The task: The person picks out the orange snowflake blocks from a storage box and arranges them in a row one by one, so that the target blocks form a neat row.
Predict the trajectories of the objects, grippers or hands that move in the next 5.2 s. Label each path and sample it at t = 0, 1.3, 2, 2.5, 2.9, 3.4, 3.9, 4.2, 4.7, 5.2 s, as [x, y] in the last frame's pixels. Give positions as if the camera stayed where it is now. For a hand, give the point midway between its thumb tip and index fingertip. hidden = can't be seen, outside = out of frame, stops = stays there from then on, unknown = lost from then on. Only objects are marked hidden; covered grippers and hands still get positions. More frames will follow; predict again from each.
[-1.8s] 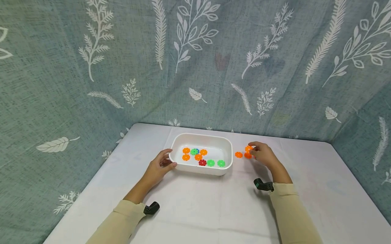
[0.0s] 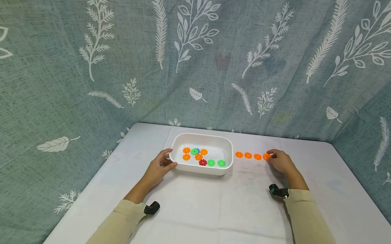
right hand: [259, 156] [260, 156] [252, 148] [239, 141] [223, 138] [205, 139] [196, 145] [194, 149] [195, 152] [196, 153]

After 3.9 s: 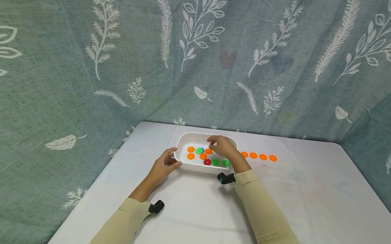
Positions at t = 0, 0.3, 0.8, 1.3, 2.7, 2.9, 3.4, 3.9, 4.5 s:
orange snowflake block: [208, 151] [208, 151] [208, 151] [209, 151] [210, 153] [210, 153] [212, 149] [217, 145] [229, 143]
right hand: [201, 144] [199, 149] [200, 151] [201, 152] [203, 152] [203, 153] [204, 149] [210, 145] [222, 142]

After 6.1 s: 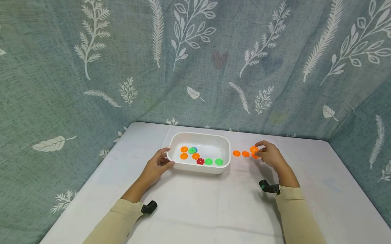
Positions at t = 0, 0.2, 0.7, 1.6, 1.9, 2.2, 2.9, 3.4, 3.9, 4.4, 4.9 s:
orange snowflake block: [254, 150] [259, 150] [269, 152] [275, 156] stops
right hand: [247, 149] [251, 149] [262, 152] [269, 155] [268, 155] [269, 156] [257, 144] [232, 139] [206, 139] [192, 141] [187, 149]

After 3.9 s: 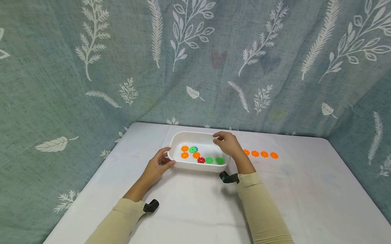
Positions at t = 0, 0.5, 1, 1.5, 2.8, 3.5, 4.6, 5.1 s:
orange snowflake block: [196, 155] [196, 155] [196, 155] [196, 156] [198, 155] [202, 152] [220, 141] [231, 143]
right hand: [206, 138] [193, 140] [187, 148] [189, 152] [192, 155] [196, 150] [214, 140] [225, 141]

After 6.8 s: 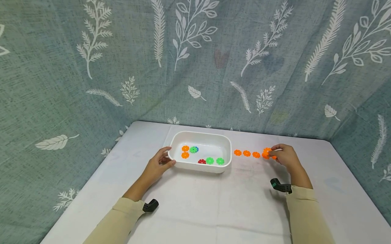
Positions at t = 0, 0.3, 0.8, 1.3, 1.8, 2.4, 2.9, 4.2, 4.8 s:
orange snowflake block: [268, 151] [274, 153] [282, 156] [286, 156] stops
right hand: [262, 150] [268, 151] [276, 155] [281, 156] [281, 158] [282, 160] [282, 160] [237, 141] [206, 141]

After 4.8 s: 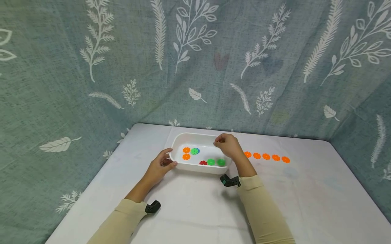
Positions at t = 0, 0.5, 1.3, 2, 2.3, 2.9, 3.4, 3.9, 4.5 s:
orange snowflake block: [186, 157] [186, 157] [186, 157] [187, 156] [191, 160] [192, 159] [193, 158] [199, 155] [212, 147]
right hand: [207, 143] [191, 147] [184, 151] [182, 159] [185, 160] [185, 159] [186, 156] [193, 154] [206, 147]

